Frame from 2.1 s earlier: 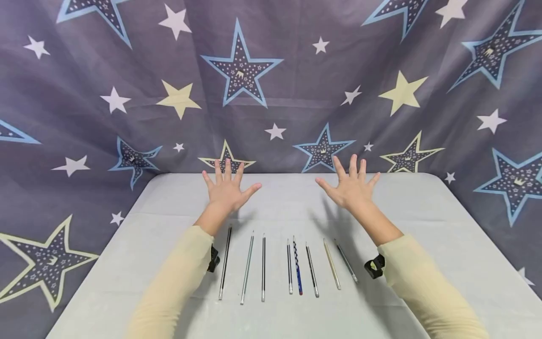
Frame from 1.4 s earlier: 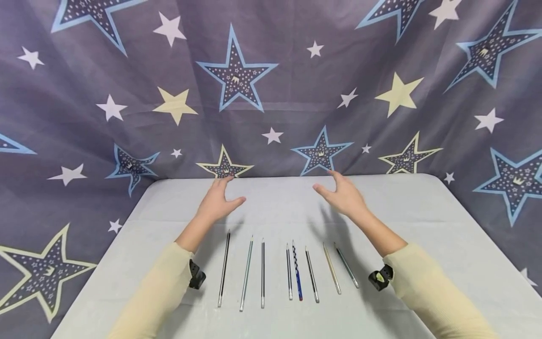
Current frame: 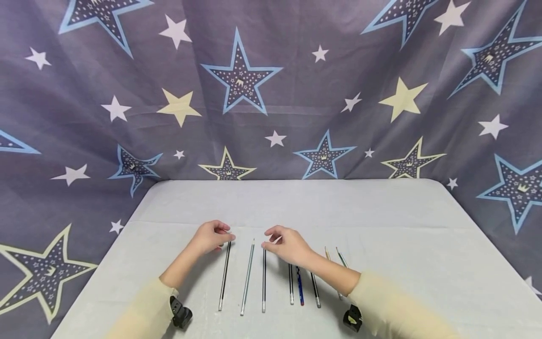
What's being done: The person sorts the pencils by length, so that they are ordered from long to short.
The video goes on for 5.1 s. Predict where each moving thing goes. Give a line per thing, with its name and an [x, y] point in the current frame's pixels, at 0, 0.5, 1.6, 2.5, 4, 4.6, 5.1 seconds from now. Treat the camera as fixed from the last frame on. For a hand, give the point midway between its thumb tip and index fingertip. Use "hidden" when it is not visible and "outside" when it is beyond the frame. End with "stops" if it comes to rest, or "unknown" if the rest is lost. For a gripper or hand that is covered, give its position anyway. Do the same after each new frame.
long black striped pencil: [225, 272] [225, 272] [225, 272] [225, 271] [219, 267] [228, 260] [241, 254]
teal striped pencil: [248, 278] [248, 278] [248, 278] [250, 278] [249, 272] [256, 262] [269, 251]
left hand: [226, 232] [226, 237] [226, 240] [227, 239] [225, 231] [230, 223] [241, 217]
right hand: [259, 239] [248, 249] [244, 252] [244, 256] [241, 258] [247, 243] [260, 235]

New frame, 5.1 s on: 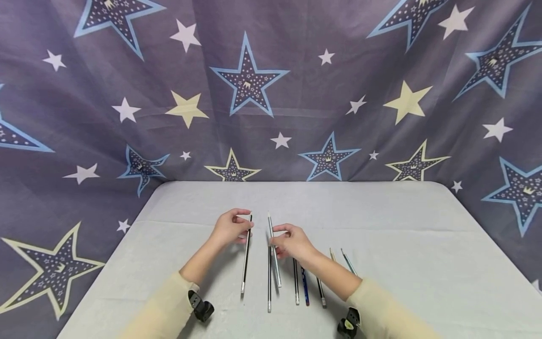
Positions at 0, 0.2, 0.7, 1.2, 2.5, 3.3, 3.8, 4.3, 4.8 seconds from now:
long black striped pencil: [246, 253] [252, 251] [264, 245] [270, 242] [271, 218] [258, 212] [243, 215] [241, 223] [242, 225]
teal striped pencil: [274, 250] [279, 248] [292, 244] [299, 242] [304, 240] [305, 242] [307, 241] [306, 243] [303, 245]
left hand: [247, 218] [251, 215] [262, 211] [267, 208] [268, 188] [256, 184] [243, 188] [243, 197] [243, 203]
right hand: [265, 235] [270, 233] [282, 227] [290, 227] [296, 226] [297, 227] [298, 227] [297, 228] [294, 230]

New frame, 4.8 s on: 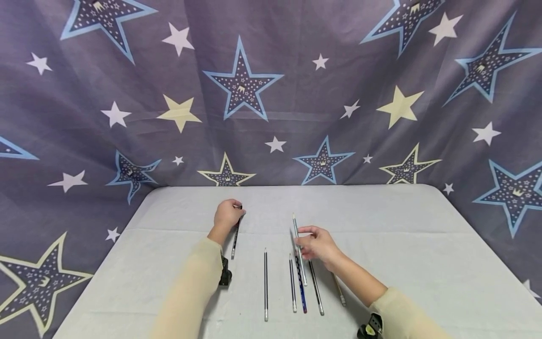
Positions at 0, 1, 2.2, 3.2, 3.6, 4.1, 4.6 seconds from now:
teal striped pencil: [300, 250] [290, 240] [262, 236] [247, 234] stops
right hand: [290, 235] [281, 225] [254, 223] [242, 218] stops

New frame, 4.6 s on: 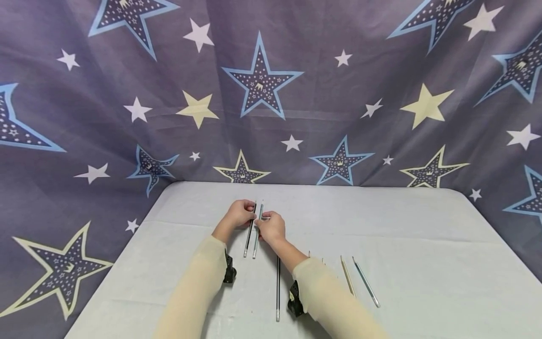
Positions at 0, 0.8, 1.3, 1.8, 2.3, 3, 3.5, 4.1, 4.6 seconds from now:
left hand: [250, 210] [250, 210] [250, 210] [250, 210] [250, 210] [255, 207] [261, 210] [270, 218] [273, 229]
right hand: [254, 217] [255, 217] [255, 218] [255, 216] [260, 210] [274, 211] [283, 215] [293, 223] [297, 236]

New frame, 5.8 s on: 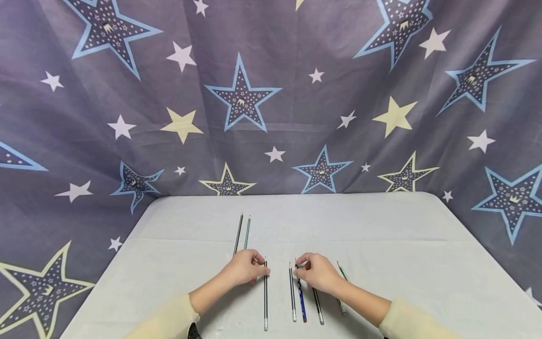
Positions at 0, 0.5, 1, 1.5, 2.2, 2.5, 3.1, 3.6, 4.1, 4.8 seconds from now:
dark navy striped pencil: [266, 294] [266, 294] [260, 294] [258, 294] [264, 287] [268, 282] [270, 274] [268, 272] [266, 270] [260, 261]
blue patterned pencil: [301, 290] [301, 290] [302, 290] [305, 289] [300, 282] [301, 277] stops
left hand: [262, 267] [262, 268] [263, 268] [261, 268] [266, 260] [266, 253] [266, 247] [264, 245] [263, 243] [257, 236]

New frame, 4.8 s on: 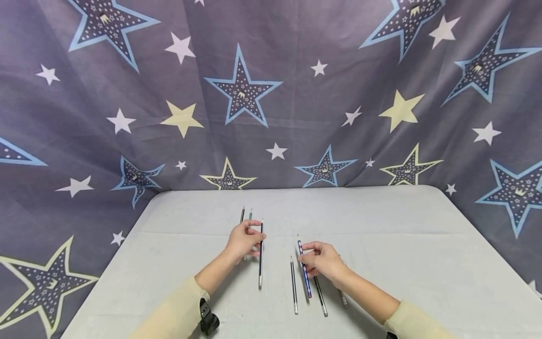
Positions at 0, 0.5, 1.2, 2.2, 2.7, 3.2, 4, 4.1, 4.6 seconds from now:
dark navy striped pencil: [261, 254] [259, 247] [258, 240] [258, 235] [261, 237] stops
blue patterned pencil: [304, 267] [303, 268] [304, 271] [304, 272] [304, 271] [300, 265] [292, 253] [291, 251] [285, 245]
left hand: [258, 229] [256, 223] [255, 218] [256, 215] [258, 221] stops
right hand: [294, 253] [293, 253] [293, 256] [293, 257] [294, 257] [289, 250] [282, 239] [281, 238] [276, 233]

